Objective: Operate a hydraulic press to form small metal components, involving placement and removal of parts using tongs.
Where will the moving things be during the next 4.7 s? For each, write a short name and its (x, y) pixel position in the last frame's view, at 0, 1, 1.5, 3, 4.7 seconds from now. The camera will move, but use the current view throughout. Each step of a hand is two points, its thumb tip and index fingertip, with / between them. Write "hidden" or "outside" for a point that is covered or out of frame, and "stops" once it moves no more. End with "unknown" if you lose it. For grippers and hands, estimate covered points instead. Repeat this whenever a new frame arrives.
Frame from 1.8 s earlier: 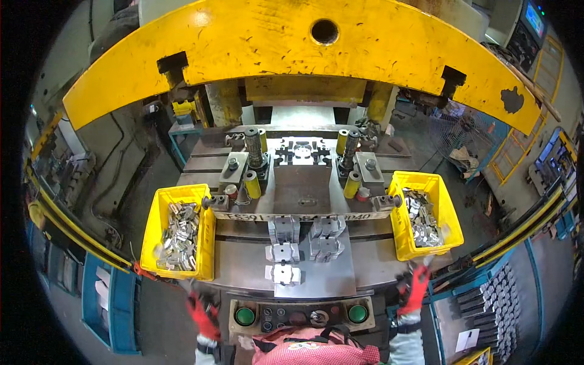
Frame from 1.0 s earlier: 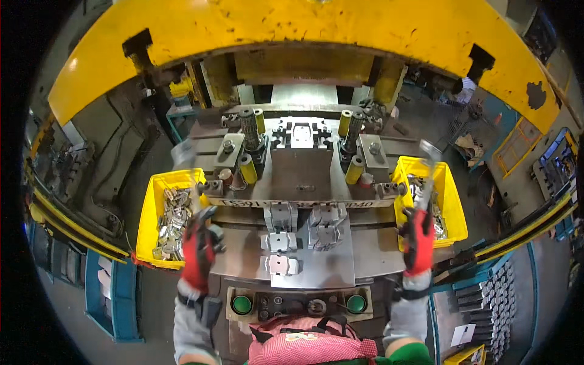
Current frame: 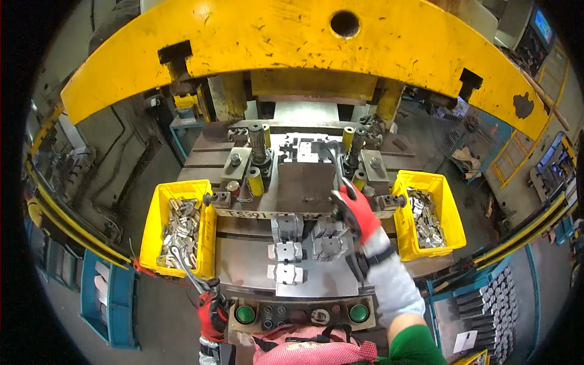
metal pick-up tongs: (190, 274) (225, 305) (223, 302) (181, 269) (183, 278)
metal pick-up tongs: (340, 172) (439, 291) (380, 303) (444, 250) (353, 227)
flat metal blank: (328, 150) (310, 149) (310, 149) hidden hidden
flat metal blank: (329, 245) (329, 245) (329, 245) (329, 245) (336, 197)
left hand: (220, 302)/(222, 303) (237, 316)/(237, 318) (237, 311)/(226, 310) (198, 289)/(196, 280) (210, 303)/(211, 301)
right hand: (338, 193)/(337, 188) (417, 300)/(428, 300) (363, 313)/(381, 310) (435, 259)/(437, 255) (354, 255)/(354, 240)

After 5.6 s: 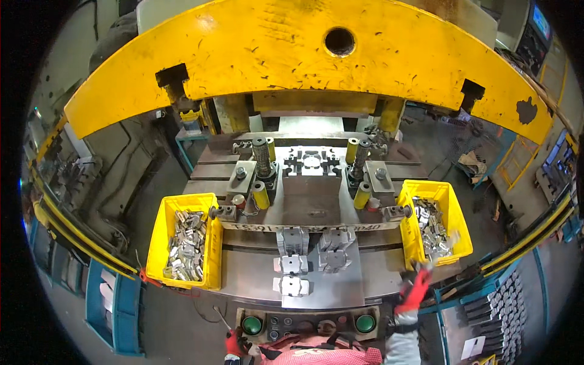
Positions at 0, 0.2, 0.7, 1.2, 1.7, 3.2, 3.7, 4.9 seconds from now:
metal pick-up tongs: (224, 322) (234, 314) (235, 312) (232, 311) (228, 316) (294, 175) (187, 258) (189, 297)
metal pick-up tongs: (438, 257) (420, 315) (388, 312) (385, 312) (383, 312) (383, 201) (451, 253) (334, 171)
flat metal blank: (334, 261) (334, 261) (334, 261) (334, 261) (334, 261) (334, 261) (334, 261) (316, 158)
left hand: (231, 326)/(238, 328) (245, 324)/(243, 325) (246, 323)/(234, 322) (248, 324)/(229, 320) (239, 324)/(234, 324) (305, 188)/(307, 181) (193, 280)/(197, 271) (211, 314)/(210, 308)
right hand: (421, 267)/(421, 263) (403, 322)/(411, 321) (369, 322)/(387, 319) (368, 322)/(384, 320) (367, 319)/(380, 318) (380, 235)/(384, 217) (443, 270)/(446, 265) (342, 184)/(341, 183)

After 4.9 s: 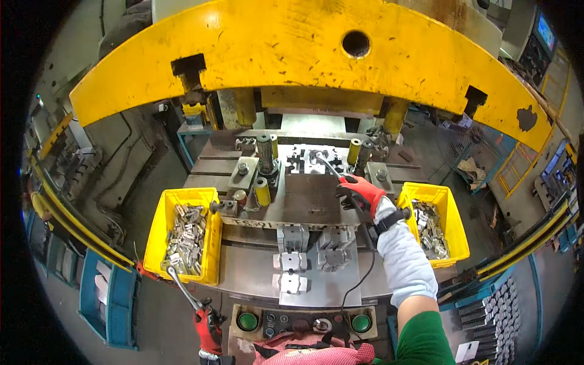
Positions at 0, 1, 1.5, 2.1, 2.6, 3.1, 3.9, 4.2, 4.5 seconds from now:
metal pick-up tongs: (186, 292) (203, 315) (223, 315) (223, 314) (220, 313) (160, 302) (229, 199) (192, 275) (184, 269)
metal pick-up tongs: (334, 171) (380, 197) (378, 313) (380, 314) (378, 312) (449, 290) (413, 204) (405, 271) (346, 274)
formed metal bracket: hidden hidden hidden hidden hidden (299, 160) (224, 160) hidden hidden
formed metal bracket: hidden hidden hidden hidden hidden (326, 161) (412, 170) hidden hidden
left hand: (207, 310)/(207, 304) (220, 325)/(221, 326) (237, 320)/(233, 320) (239, 317)/(234, 318) (234, 317)/(233, 320) (178, 312)/(179, 305) (234, 219)/(246, 216) (193, 292)/(198, 286) (207, 295)/(207, 284)
right hand: (341, 184)/(340, 183) (371, 223)/(372, 215) (369, 322)/(381, 319) (362, 323)/(382, 319) (361, 322)/(375, 320) (432, 295)/(437, 295) (404, 232)/(409, 219) (397, 296)/(404, 286) (348, 298)/(349, 282)

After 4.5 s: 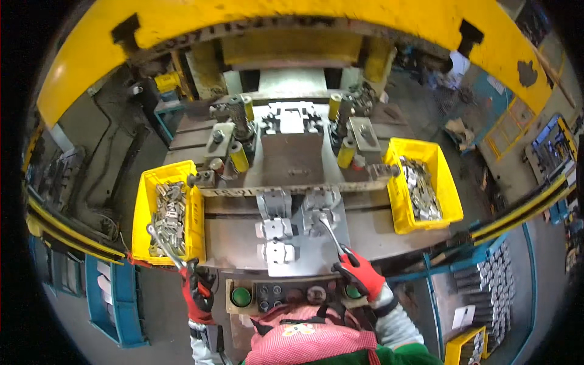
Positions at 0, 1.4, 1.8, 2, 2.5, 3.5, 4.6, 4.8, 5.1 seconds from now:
metal pick-up tongs: (169, 251) (219, 286) (218, 286) (219, 285) (217, 285) (255, 134) (177, 263) (177, 268) (180, 291)
metal pick-up tongs: (336, 240) (375, 278) (374, 279) (374, 279) (372, 276) (326, 132) (326, 152) (306, 130) (297, 136)
flat metal blank: (322, 220) (292, 122) (292, 122) (292, 122) hidden hidden hidden hidden hidden
flat metal blank: hidden (318, 223) (318, 223) (318, 223) (318, 223) (318, 223) (309, 125) (296, 116) (289, 121)
left hand: (194, 275)/(193, 264) (237, 293)/(220, 294) (238, 294)/(222, 294) (238, 293)/(220, 294) (235, 296)/(221, 291) (257, 141)/(265, 140) (202, 282)/(201, 279) (201, 287)/(200, 284) (199, 302)/(201, 300)
right hand: (340, 265)/(341, 248) (364, 287)/(376, 284) (360, 289)/(375, 287) (359, 289)/(377, 286) (360, 287)/(373, 285) (320, 149)/(333, 131) (329, 179)/(327, 168) (309, 148)/(308, 146) (296, 153)/(301, 150)

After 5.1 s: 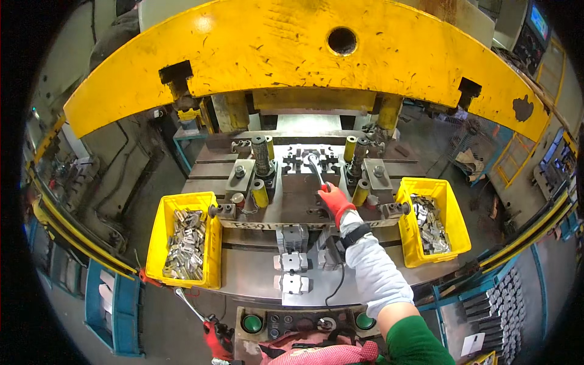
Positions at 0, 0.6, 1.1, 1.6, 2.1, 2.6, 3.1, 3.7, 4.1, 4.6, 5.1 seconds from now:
metal pick-up tongs: (193, 309) (232, 315) (230, 310) (230, 309) (227, 311) (198, 257) (299, 160) (199, 281) (189, 285) (191, 306) (208, 305)
metal pick-up tongs: (318, 175) (442, 269) (386, 311) (386, 312) (382, 309) (441, 237) (342, 159) (389, 272) (353, 219) (324, 168) (328, 169)
formed metal bracket: hidden hidden hidden hidden hidden (301, 160) (301, 136) hidden hidden hidden hidden
formed metal bracket: hidden hidden hidden hidden hidden (327, 160) (338, 133) hidden hidden hidden hidden
flat metal blank: (337, 257) (337, 257) (337, 257) (337, 257) (337, 257) (337, 257) (337, 257) (337, 257) (336, 190) (318, 156) (316, 156)
left hand: (211, 322)/(213, 321) (245, 325)/(246, 326) (248, 321)/(227, 318) (247, 319)/(229, 316) (241, 318)/(234, 320) (218, 276)/(216, 267) (288, 182)/(292, 175) (206, 300)/(213, 293) (220, 306)/(218, 296) (209, 318)/(215, 321) (225, 317)/(226, 317)
right hand: (318, 191)/(322, 188) (421, 285)/(435, 279) (369, 324)/(390, 318) (369, 324)/(391, 318) (368, 320)/(381, 317) (424, 258)/(427, 251) (335, 185)/(340, 178) (389, 295)/(395, 281) (356, 250)/(356, 233) (321, 181)/(322, 180) (329, 188)/(334, 184)

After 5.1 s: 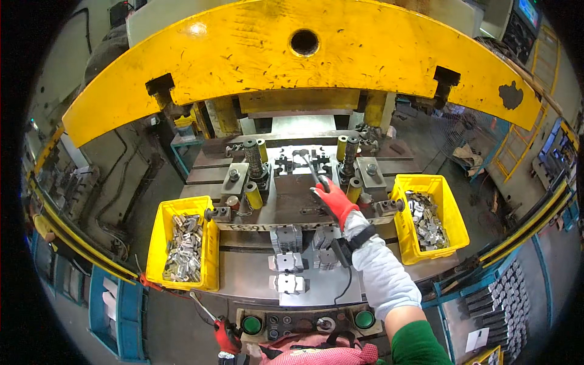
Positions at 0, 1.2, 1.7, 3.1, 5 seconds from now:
metal pick-up tongs: (205, 310) (232, 314) (231, 315) (279, 179) (191, 309)
metal pick-up tongs: (313, 171) (385, 309) (383, 308) (325, 175) (322, 169)
left hand: (222, 321)/(224, 322) (246, 325)/(230, 325) (248, 327)/(228, 326) (285, 214)/(286, 196) (207, 322)/(214, 325)
right hand: (314, 189)/(319, 185) (372, 321)/(386, 316) (366, 320)/(387, 314) (327, 194)/(330, 185) (321, 186)/(323, 183)

